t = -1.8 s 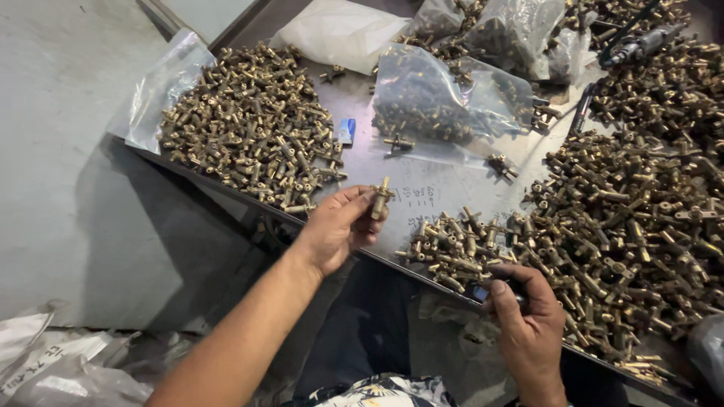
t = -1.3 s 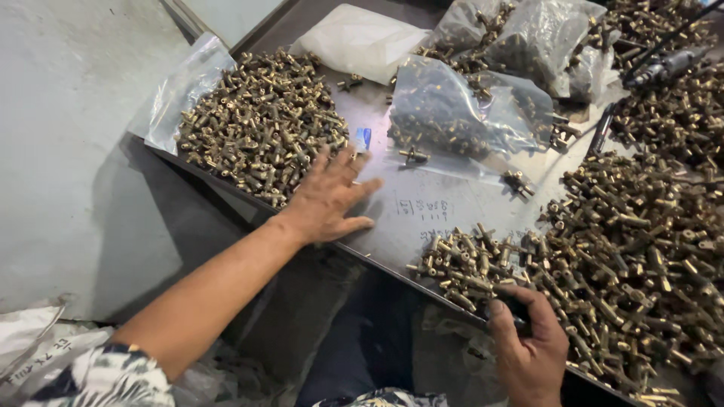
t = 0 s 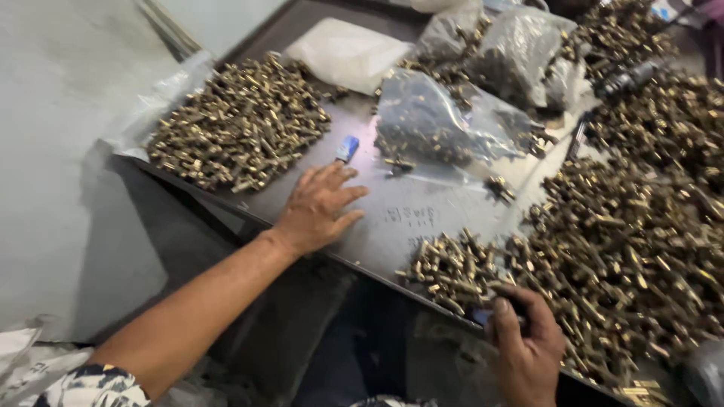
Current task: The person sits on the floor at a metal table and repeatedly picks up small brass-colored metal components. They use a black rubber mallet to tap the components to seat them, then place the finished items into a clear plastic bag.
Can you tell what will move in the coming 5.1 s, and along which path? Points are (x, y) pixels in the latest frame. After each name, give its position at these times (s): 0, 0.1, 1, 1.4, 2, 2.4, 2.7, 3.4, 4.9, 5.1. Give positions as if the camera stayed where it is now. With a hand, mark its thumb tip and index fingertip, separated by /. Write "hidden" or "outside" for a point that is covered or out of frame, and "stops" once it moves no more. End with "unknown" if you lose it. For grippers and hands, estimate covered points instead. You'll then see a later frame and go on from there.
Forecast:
black round knob: (516, 313) (512, 318) (546, 342) (545, 355) (534, 343) (533, 345) (530, 343) hidden (511, 333) (529, 335)
small heap of brass valves: (452, 269) (452, 269) (486, 297) (432, 273) (420, 272) (420, 272) (420, 272) (420, 272) (420, 272) (427, 279)
left hand: (360, 216)/(364, 190) (386, 241)/(390, 217) (478, 324)/(494, 274) (427, 287)/(425, 259) (477, 266)/(464, 256) (483, 306)/(493, 275) (478, 266)/(472, 259) (432, 234)/(433, 235) (447, 296)/(447, 283) (429, 282)/(434, 263)
right hand: (501, 302)/(501, 290) (523, 304)/(514, 289) (535, 338)/(534, 321) (528, 336)/(522, 337) (511, 328)/(516, 318) (509, 328)/(514, 319) (508, 329)/(515, 320) (473, 285)/(475, 283) (482, 324)/(494, 306) (498, 316)/(511, 299)

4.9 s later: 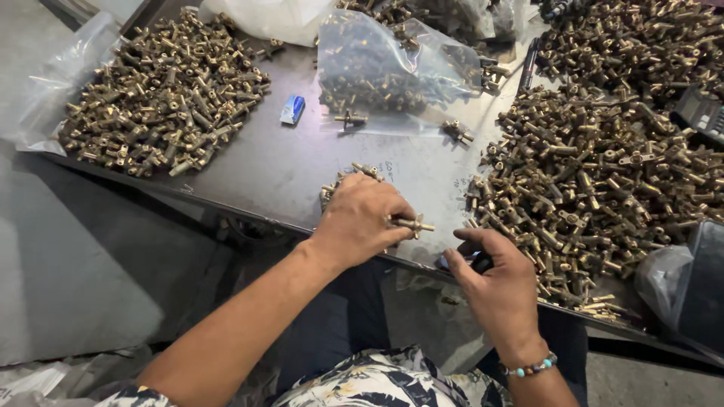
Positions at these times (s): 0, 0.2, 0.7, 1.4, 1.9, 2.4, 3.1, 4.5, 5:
black round knob: (476, 258) (493, 256) (486, 256) (470, 250) (461, 262) (470, 259) hidden (404, 241) (404, 241)
small heap of brass valves: (353, 192) (376, 210) (360, 198) (351, 188) (351, 188) (329, 187) (345, 186) stops
brass valve: hidden hidden hidden hidden hidden hidden hidden (496, 155) (454, 123)
left hand: (410, 234)/(409, 221) (391, 223)/(393, 203) (390, 240)/(391, 222) (395, 238)/(405, 217) (402, 232)/(422, 175) (400, 220)/(403, 194) (416, 230)/(422, 229) (450, 129)/(462, 125) (435, 129)/(442, 131)
right hand: (448, 255)/(457, 236) (462, 244)/(473, 226) (466, 253)/(469, 231) (466, 263)/(469, 231) (461, 271)/(464, 248) (492, 257)/(468, 251) (457, 182)/(482, 176) (495, 156)/(500, 151) (456, 117)/(457, 94)

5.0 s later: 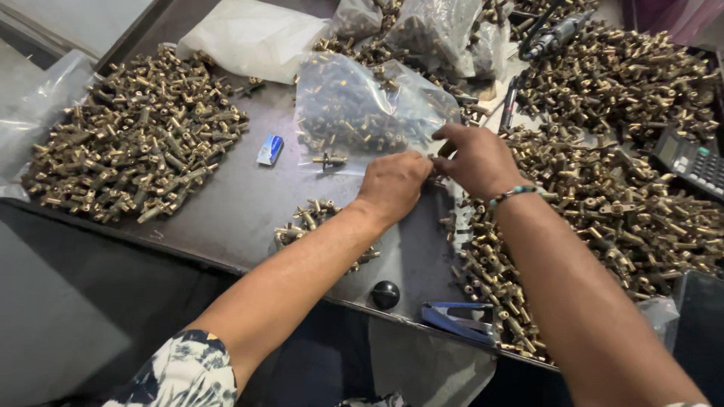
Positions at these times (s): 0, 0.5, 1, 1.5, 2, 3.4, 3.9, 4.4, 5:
brass valve: (328, 161) (328, 161) (328, 161) (328, 161) (328, 161) (316, 159) (278, 137) (296, 146) hidden
brass valve: (430, 173) (422, 183) (363, 153) (341, 130) (370, 54) hidden hidden hidden hidden
brass valve: (448, 224) (447, 224) (411, 164) (391, 161) hidden (392, 157) stops
brass valve: hidden hidden hidden hidden hidden (462, 184) (326, 150) stops
left hand: (416, 172)/(423, 173) (411, 177)/(417, 174) (359, 155)/(360, 148) (327, 139)/(333, 132) (354, 65)/(358, 66) (317, 164)/(315, 153) (282, 146)/(274, 134) (292, 143)/(298, 141) outside
right hand: (437, 160)/(437, 137) (462, 227)/(447, 217) (399, 172)/(412, 166) (388, 177)/(398, 154) (376, 130)/(380, 122) (460, 188)/(461, 175) (318, 148)/(324, 143) (405, 198)/(412, 190) (454, 260)/(464, 245)

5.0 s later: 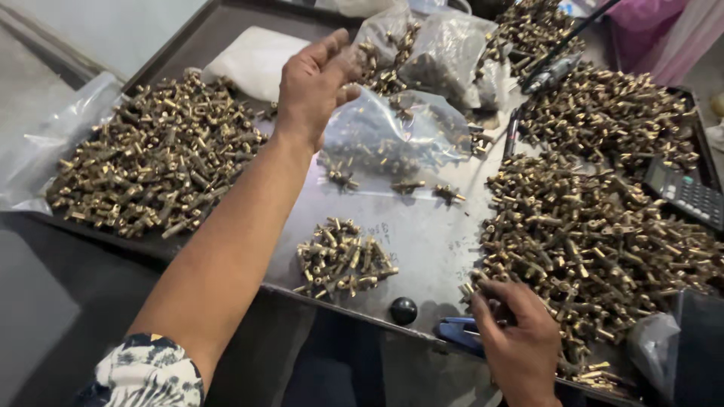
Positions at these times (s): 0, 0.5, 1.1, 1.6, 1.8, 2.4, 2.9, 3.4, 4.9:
black round knob: (403, 310) (403, 310) (423, 342) (436, 333) (437, 324) (403, 288) (406, 292) (408, 296) (400, 313)
brass valve: hidden hidden hidden hidden (451, 320) (427, 297) (431, 301) (425, 300) hidden
brass valve: hidden hidden hidden (449, 310) (449, 310) hidden hidden hidden (422, 274)
left hand: (350, 60)/(349, 46) (385, 220)/(387, 207) (423, 348)/(420, 337) (434, 335)/(440, 324) (435, 325)/(436, 316) (388, 294)/(396, 283) (396, 300)/(397, 287) (394, 307)/(397, 291) (394, 324)/(392, 306)
right hand: (474, 298)/(483, 284) (524, 319)/(539, 302) (471, 321)/(478, 313) (458, 322)/(460, 313) (455, 329)/(445, 314) (436, 304)/(431, 286) (443, 298)/(425, 304) (429, 299)/(424, 294) (443, 282)/(444, 267)

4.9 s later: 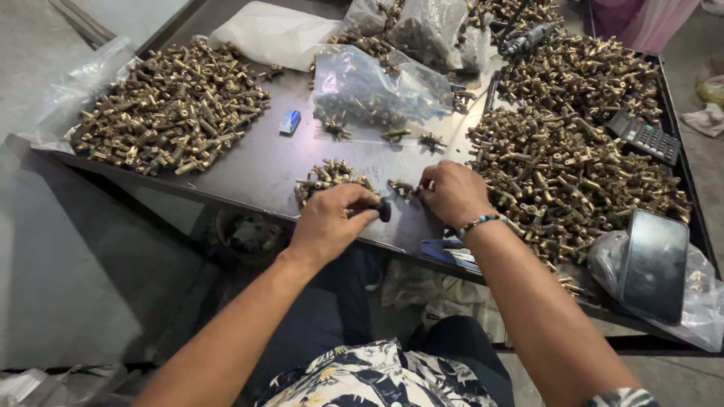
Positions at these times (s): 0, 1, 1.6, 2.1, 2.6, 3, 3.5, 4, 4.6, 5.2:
black round knob: (382, 209) (415, 187) (415, 213) (388, 189) (400, 204) (427, 212) (419, 217) (411, 220) (410, 175) (414, 193)
brass valve: (404, 189) (441, 193) (436, 215) (432, 209) hidden hidden hidden hidden hidden hidden
left hand: (377, 213)/(375, 199) (408, 189)/(405, 178) (405, 202)/(411, 203) (381, 199)/(377, 185) (389, 212)/(387, 202) (420, 216)/(425, 201) (416, 232)/(419, 221) (406, 222)/(401, 213) (400, 181)/(400, 169) (404, 196)/(407, 187)
right hand: (422, 197)/(424, 185) (451, 197)/(448, 189) (440, 224)/(441, 210) (432, 206)/(428, 204) (502, 207)/(509, 198) (483, 215)/(496, 198) (451, 206)/(463, 200) (437, 208)/(446, 199) (437, 191)/(433, 183) (438, 203)/(436, 191)

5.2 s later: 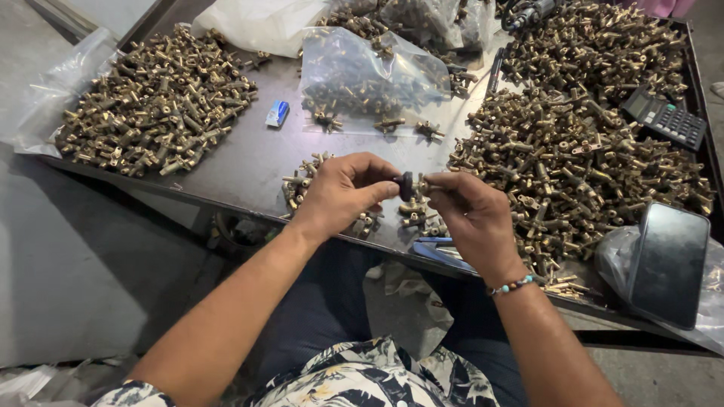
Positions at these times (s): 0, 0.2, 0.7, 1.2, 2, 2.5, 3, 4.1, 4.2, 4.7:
black round knob: (405, 185) (396, 197) (397, 183) (378, 178) (403, 188) (409, 204) (408, 201) (371, 184) (375, 186) (399, 197)
brass valve: hidden hidden hidden (416, 185) (426, 190) (425, 205) (427, 209) hidden hidden hidden
left hand: (394, 189)/(397, 179) (385, 193)/(391, 189) (383, 189)/(384, 174) (371, 185)/(365, 175) (392, 195)/(394, 182) (395, 205)/(398, 197) (392, 206)/(392, 193) (360, 191)/(357, 181) (363, 192)/(361, 182) (387, 203)/(387, 193)
right hand: (431, 195)/(429, 182) (426, 200)/(423, 185) (439, 180)/(429, 181) (420, 197)/(430, 189) (435, 195)/(427, 190) (428, 213)/(425, 201) (434, 196)/(426, 208) (429, 200)/(425, 194) (429, 202)/(425, 182) (451, 179)/(453, 183)

